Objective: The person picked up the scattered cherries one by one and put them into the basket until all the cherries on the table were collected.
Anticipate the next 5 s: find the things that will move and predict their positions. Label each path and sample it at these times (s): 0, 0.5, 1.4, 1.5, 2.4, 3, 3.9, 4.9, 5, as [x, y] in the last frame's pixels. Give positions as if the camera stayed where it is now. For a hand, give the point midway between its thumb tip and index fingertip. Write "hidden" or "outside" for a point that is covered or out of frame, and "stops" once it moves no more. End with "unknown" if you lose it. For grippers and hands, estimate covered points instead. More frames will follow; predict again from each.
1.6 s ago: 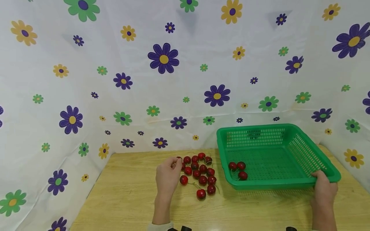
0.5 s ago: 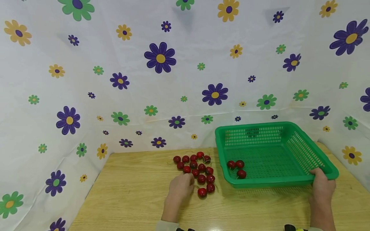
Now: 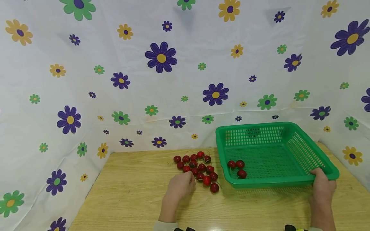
pair of bright red cherries: [204, 182] [200, 170] [197, 163] [196, 161] [225, 147] [254, 160] [249, 170] [248, 171] [246, 173]
left hand: [187, 179] [184, 173] [182, 163] [181, 162] [208, 152] [235, 157] [231, 165] [235, 161] [237, 157]

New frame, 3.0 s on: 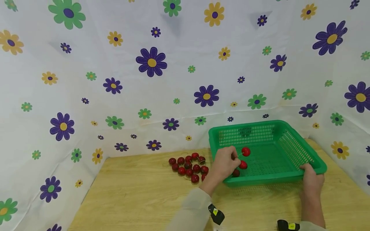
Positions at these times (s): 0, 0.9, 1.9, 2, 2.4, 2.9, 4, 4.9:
pair of bright red cherries: [245, 158] [241, 168] [240, 169] [238, 172] stops
left hand: [227, 157] [224, 164] [228, 160] [230, 156] [226, 151] [199, 152] [170, 155] [171, 155]

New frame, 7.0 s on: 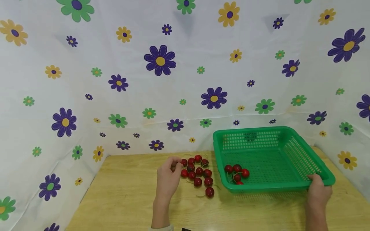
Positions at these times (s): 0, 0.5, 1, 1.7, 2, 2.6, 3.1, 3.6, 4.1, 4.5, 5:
dark red cherry: [198, 182] [198, 182] [198, 182] [198, 182] [198, 182] [194, 183] [195, 172] [227, 152] [235, 152] [239, 160] [237, 162]
left hand: [176, 159] [177, 160] [181, 173] [180, 181] [180, 180] [178, 177] [185, 167] [211, 148] [222, 148] [227, 153] [222, 159]

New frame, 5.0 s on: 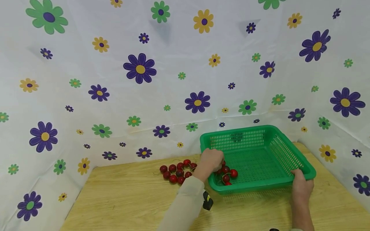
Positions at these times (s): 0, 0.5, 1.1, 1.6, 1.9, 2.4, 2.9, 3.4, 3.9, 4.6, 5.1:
left hand: [210, 162] [210, 161] [212, 159] [214, 155] [215, 150] [214, 156] [197, 163] [175, 168] [172, 170] [178, 183] [179, 196]

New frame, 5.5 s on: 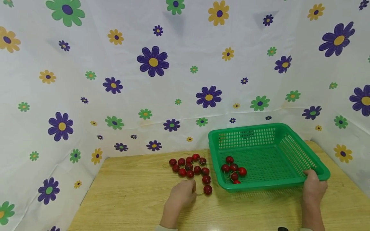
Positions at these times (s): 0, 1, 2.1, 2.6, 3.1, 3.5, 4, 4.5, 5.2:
dark red cherry: [208, 190] [207, 189] [201, 184] [216, 170] [236, 164] [247, 163] [247, 176] [246, 180] [247, 180]
left hand: [188, 188] [188, 189] [194, 169] [206, 155] [218, 151] [229, 151] [231, 160] [227, 167] [229, 165]

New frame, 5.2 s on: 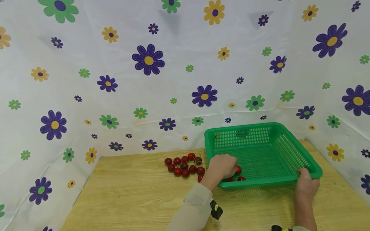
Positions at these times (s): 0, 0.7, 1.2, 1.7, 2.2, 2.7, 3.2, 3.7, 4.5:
left hand: [225, 164] [225, 149] [217, 157] [174, 158] [163, 158] [164, 158] [163, 158] [163, 159] [166, 160]

